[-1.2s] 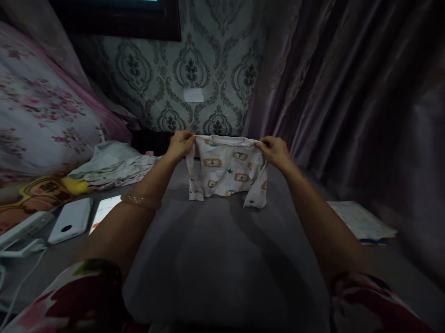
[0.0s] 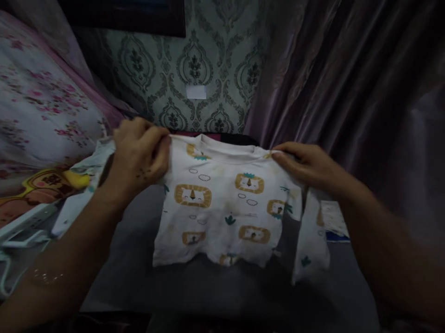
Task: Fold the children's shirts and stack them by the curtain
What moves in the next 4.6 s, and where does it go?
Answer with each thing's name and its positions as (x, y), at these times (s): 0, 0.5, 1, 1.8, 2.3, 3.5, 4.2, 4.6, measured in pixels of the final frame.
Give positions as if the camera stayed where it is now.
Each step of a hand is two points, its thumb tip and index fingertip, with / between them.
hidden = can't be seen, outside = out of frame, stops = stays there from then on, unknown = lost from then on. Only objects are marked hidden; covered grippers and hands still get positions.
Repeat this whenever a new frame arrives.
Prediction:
white lion-print child's shirt: (224, 203) (221, 226) (218, 209) (218, 205) (216, 204) stops
left hand: (171, 142)/(169, 137) (199, 181)/(197, 184) (200, 172)/(197, 174) (214, 179)/(213, 178) (213, 183)/(213, 177) (240, 187)/(243, 183) (236, 186)/(240, 184) (241, 187)/(243, 183)
right hand: (275, 156)/(267, 158) (243, 187)/(243, 190) (238, 179)/(238, 180) (229, 175)/(228, 175) (235, 174)/(234, 171) (292, 185)/(284, 187) (262, 194)/(254, 189) (284, 197)/(285, 195)

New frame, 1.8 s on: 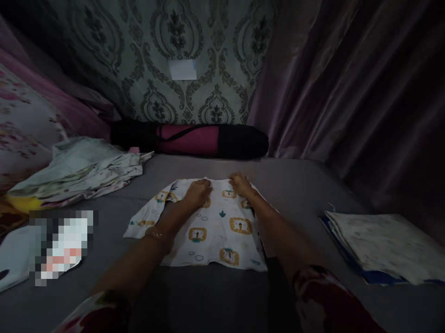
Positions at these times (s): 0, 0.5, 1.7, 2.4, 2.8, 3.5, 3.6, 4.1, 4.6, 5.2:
left hand: (210, 188)/(210, 186) (210, 192)/(210, 183) (245, 196)/(248, 189) (239, 195)/(245, 191) (246, 196)/(248, 190) (246, 196)/(247, 189) (246, 196)/(248, 189) (252, 198)/(249, 189) (250, 199)/(249, 189) (245, 194)/(244, 186)
right hand: (231, 180)/(229, 179) (237, 179)/(236, 174) (314, 195)/(303, 196) (274, 207)/(262, 199) (304, 211)/(303, 206) (304, 204)/(300, 193) (305, 200)/(295, 190) (309, 203)/(304, 197) (253, 200)/(250, 190) (290, 197)/(290, 190)

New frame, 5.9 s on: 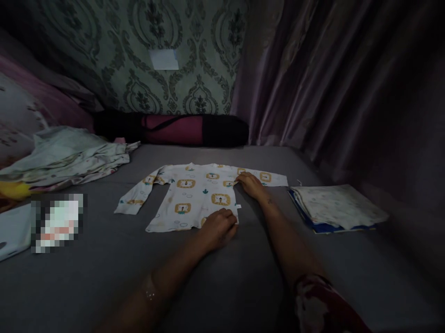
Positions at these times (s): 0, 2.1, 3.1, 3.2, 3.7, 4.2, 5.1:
left hand: (237, 225)/(235, 229) (118, 177)/(113, 183) (141, 173)/(142, 169) (157, 180)/(162, 178) (160, 179)/(163, 180) (166, 180)/(162, 185) (165, 180)/(163, 179)
right hand: (240, 180)/(235, 181) (180, 176)/(177, 173) (161, 186)/(161, 185) (148, 218)/(150, 216) (156, 217)/(153, 217) (162, 228)/(155, 229) (234, 215)/(238, 217)

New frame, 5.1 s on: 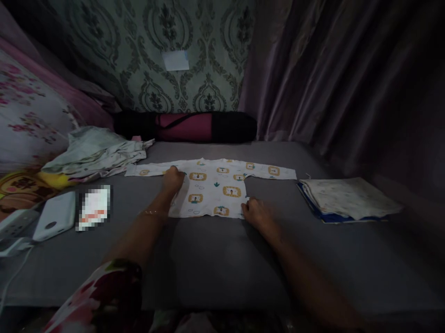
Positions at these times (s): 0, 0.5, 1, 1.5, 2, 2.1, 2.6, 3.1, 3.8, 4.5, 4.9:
left hand: (180, 174)/(177, 173) (182, 173)/(179, 171) (205, 186)/(201, 176) (232, 183)/(228, 176) (236, 185)/(230, 176) (236, 185)/(230, 176) (234, 171)/(233, 173) (244, 173)/(242, 166) (251, 180)/(245, 162) (214, 157)/(215, 161) unknown
right hand: (245, 206)/(248, 208) (246, 204)/(248, 206) (227, 210)/(228, 195) (271, 165)/(270, 163) (281, 171)/(289, 170) (281, 171)/(291, 169) (278, 166)/(276, 163) (282, 159)/(285, 156) (269, 148)/(271, 146) (247, 149)/(248, 146) (236, 151)/(235, 151)

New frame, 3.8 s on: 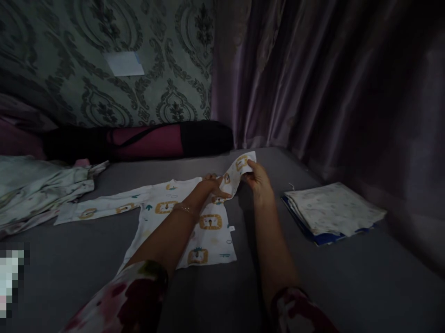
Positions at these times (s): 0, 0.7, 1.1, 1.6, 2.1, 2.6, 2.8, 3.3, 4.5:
white lion-print child's shirt: (182, 219) (186, 220) (185, 221) (189, 220) stops
left hand: (231, 200)/(223, 177) (184, 180)/(186, 184) unknown
right hand: (247, 162)/(249, 159) (222, 167)/(223, 161) (208, 171)/(208, 170) (230, 167)/(230, 169) (208, 185)/(210, 176) (203, 190)/(210, 179) stops

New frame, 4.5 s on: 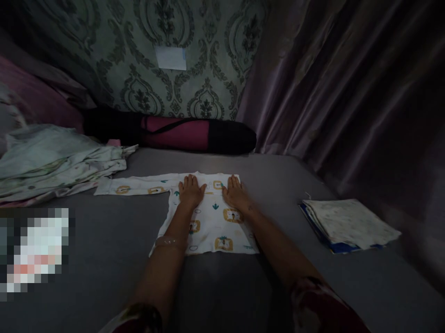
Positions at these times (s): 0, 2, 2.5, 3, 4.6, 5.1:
right hand: (224, 187)/(231, 178) (138, 199)/(126, 198) (132, 199)/(117, 196) (173, 185)/(173, 184) (223, 182)/(225, 173) (234, 181)/(233, 168)

